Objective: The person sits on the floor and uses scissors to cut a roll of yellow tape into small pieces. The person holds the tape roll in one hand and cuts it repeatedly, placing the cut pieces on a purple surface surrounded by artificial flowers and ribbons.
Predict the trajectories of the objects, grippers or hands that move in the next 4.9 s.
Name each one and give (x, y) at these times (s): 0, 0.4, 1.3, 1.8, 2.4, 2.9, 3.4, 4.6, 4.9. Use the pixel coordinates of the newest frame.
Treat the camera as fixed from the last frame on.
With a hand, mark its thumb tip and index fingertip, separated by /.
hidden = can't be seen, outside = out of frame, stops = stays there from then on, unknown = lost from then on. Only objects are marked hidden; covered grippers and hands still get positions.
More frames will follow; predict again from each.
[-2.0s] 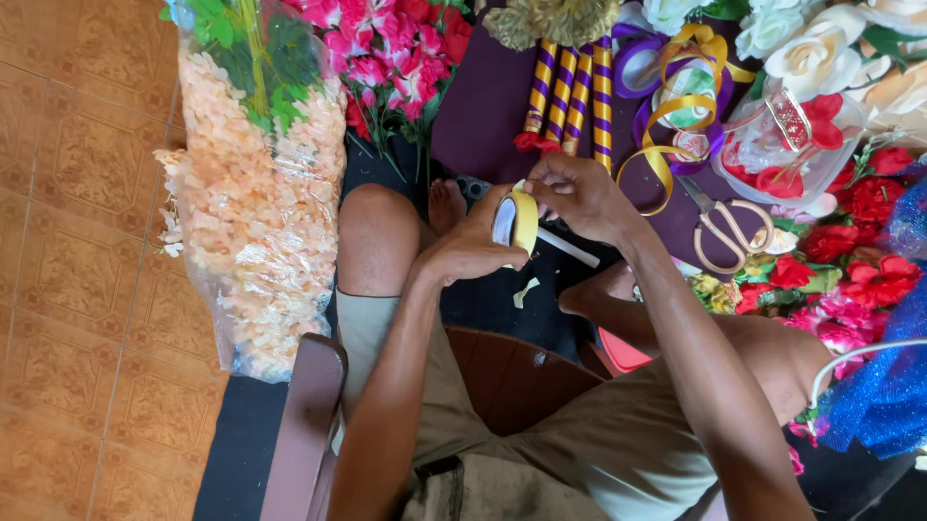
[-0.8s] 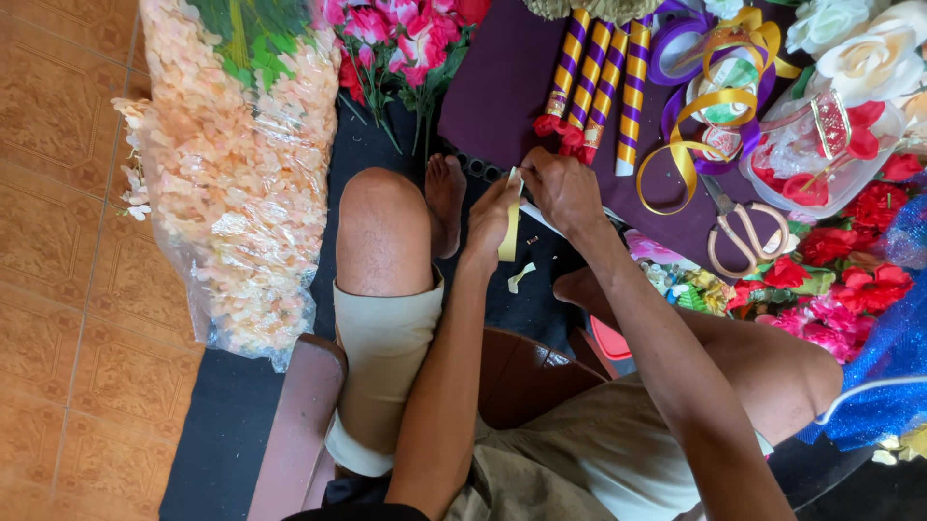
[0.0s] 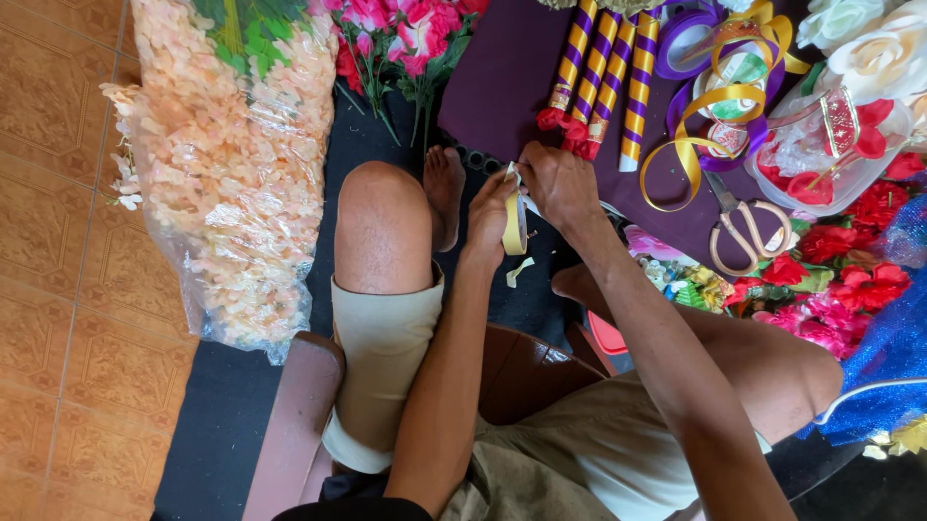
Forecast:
scissors with pale pink handles: (740, 224) (740, 224) (740, 224) (740, 224) (732, 221) (752, 264) (736, 303) (563, 203) (561, 202)
right hand: (524, 166)/(527, 168) (524, 169)/(532, 166) (525, 170)/(537, 169) (525, 173)/(539, 174) (733, 248)/(757, 219) (766, 302)/(776, 292) (705, 313)/(701, 291) (534, 221)/(572, 228) (540, 218)/(579, 227)

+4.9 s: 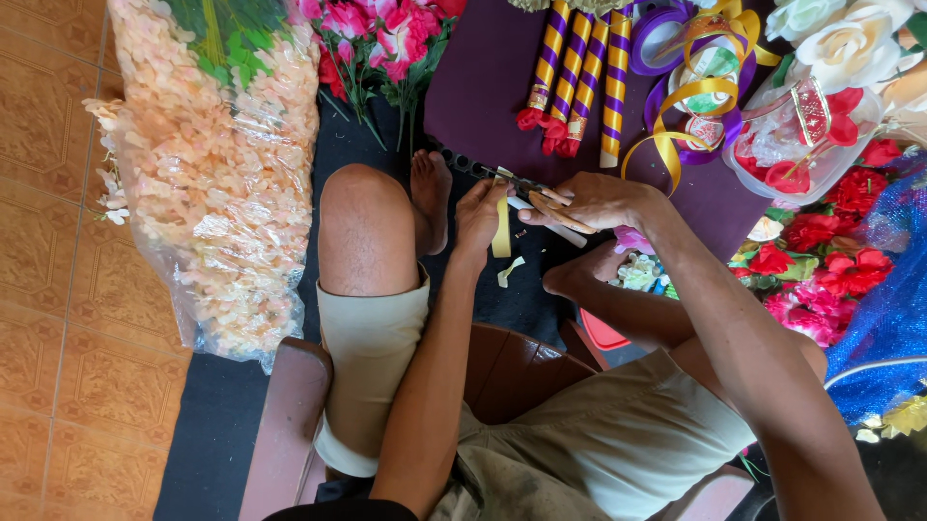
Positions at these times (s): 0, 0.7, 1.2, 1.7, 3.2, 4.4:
scissors with pale pink handles: (545, 201) (545, 201) (545, 198) (544, 199) (533, 215) (591, 192)
right hand: (524, 218)/(564, 225) (545, 205)/(575, 212) (555, 201)/(563, 209) (522, 218)/(571, 223) (514, 232)/(546, 225) (572, 208)/(575, 212)

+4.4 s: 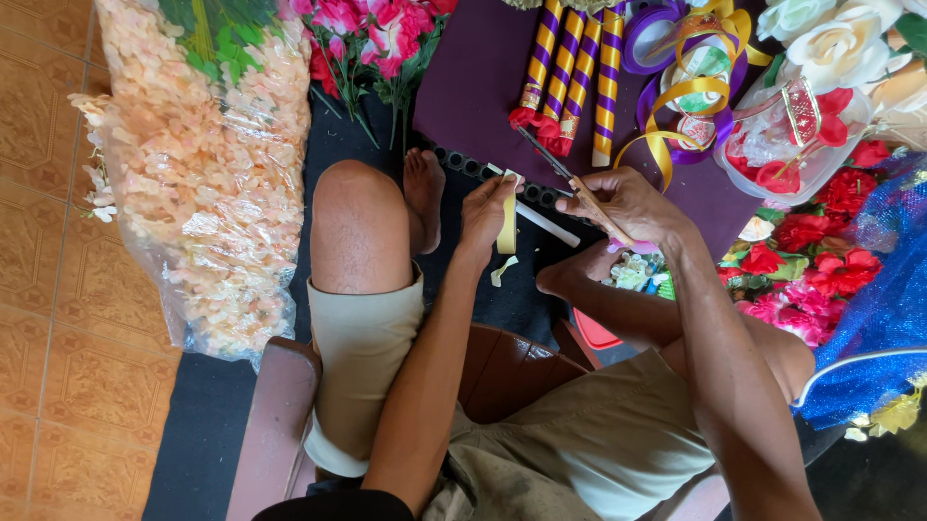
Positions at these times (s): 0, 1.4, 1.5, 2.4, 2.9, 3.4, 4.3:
scissors with pale pink handles: (582, 191) (530, 168) (528, 165) (524, 160) (527, 163) (543, 175) (542, 175)
right hand: (564, 207)/(567, 212) (525, 187)/(530, 176) (524, 184)/(529, 171) (525, 181)/(534, 175) (527, 185)/(533, 179) (518, 183)/(521, 190) (512, 179)/(514, 191)

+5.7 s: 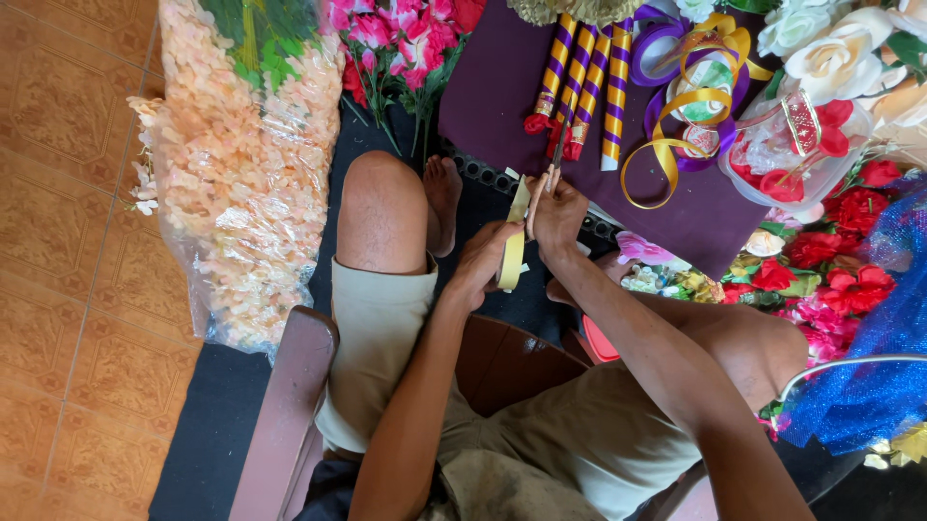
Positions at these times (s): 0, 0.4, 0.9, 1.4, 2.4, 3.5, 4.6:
yellow tape roll: (511, 259) (504, 273) (505, 270) (518, 256) (522, 242) stops
scissors with pale pink handles: (550, 175) (550, 174) (552, 175) (579, 208) (599, 234) (571, 203) (567, 197)
left hand: (527, 221)/(514, 225) (523, 243)/(507, 255) (526, 235)/(522, 243) (525, 192)/(526, 198) (523, 184)/(525, 184) (529, 187)/(532, 189) (527, 186)/(532, 193)
right hand: (531, 177)/(530, 184) (534, 184)/(536, 177) (543, 180)/(533, 184) (574, 216)/(571, 227) (576, 242)/(595, 228) (549, 217)/(574, 213) (551, 209)/(569, 202)

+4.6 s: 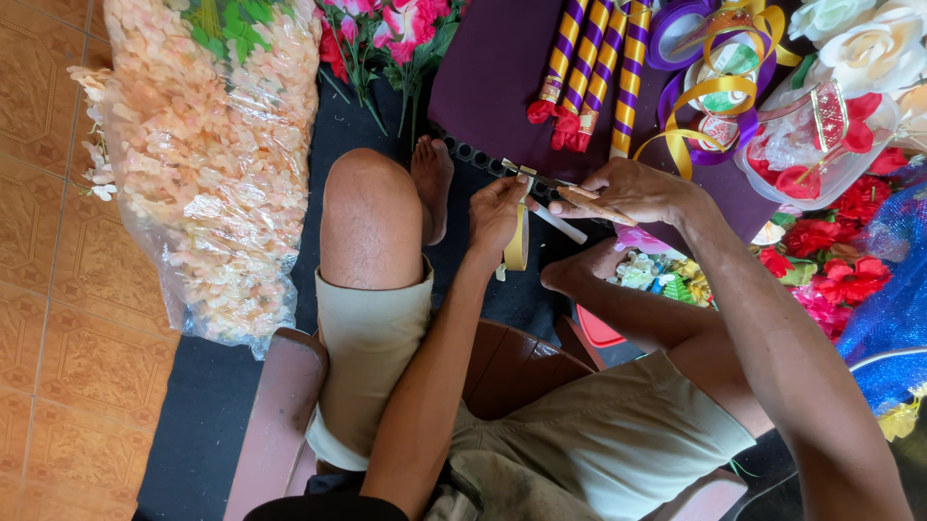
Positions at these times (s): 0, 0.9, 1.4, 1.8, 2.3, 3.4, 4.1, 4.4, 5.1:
yellow tape roll: (516, 239) (519, 239) (519, 238) (516, 248) (519, 245) (527, 234) (531, 238) (539, 236) (528, 241)
scissors with pale pink handles: (572, 195) (574, 194) (574, 191) (572, 199) (614, 211) (607, 172) (561, 161) (562, 159) (592, 173)
left hand: (526, 179)/(531, 185) (527, 180)/(533, 186) (528, 181)/(534, 184) (525, 189)/(528, 191) (543, 188)/(540, 183) (544, 175)/(541, 177) (542, 173)/(541, 177) (541, 175)/(541, 178) (544, 184)/(545, 188)
right hand: (555, 210)/(572, 198) (554, 215)/(576, 203) (563, 209)/(573, 202) (547, 221)/(579, 216) (580, 230)/(591, 206) (593, 197)/(596, 189) (553, 175)/(573, 170) (549, 174)/(573, 169) (576, 202)/(587, 191)

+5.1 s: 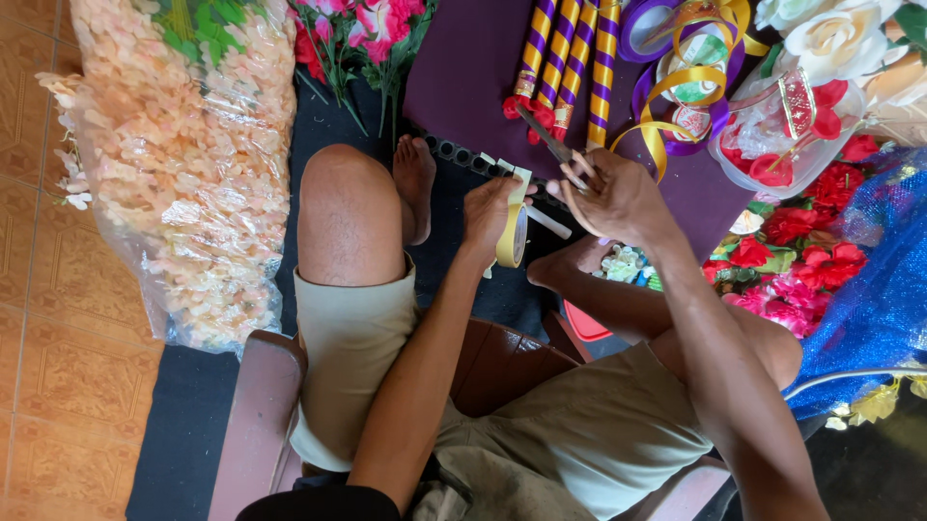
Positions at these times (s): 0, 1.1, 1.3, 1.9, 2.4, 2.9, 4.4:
scissors with pale pink handles: (571, 165) (574, 198) (567, 197) stops
right hand: (556, 194)/(567, 183) (548, 215)/(578, 211) (538, 211)/(571, 205) (538, 215)/(566, 204) (556, 208)/(578, 196) (559, 208)/(577, 197) (549, 210)/(575, 204)

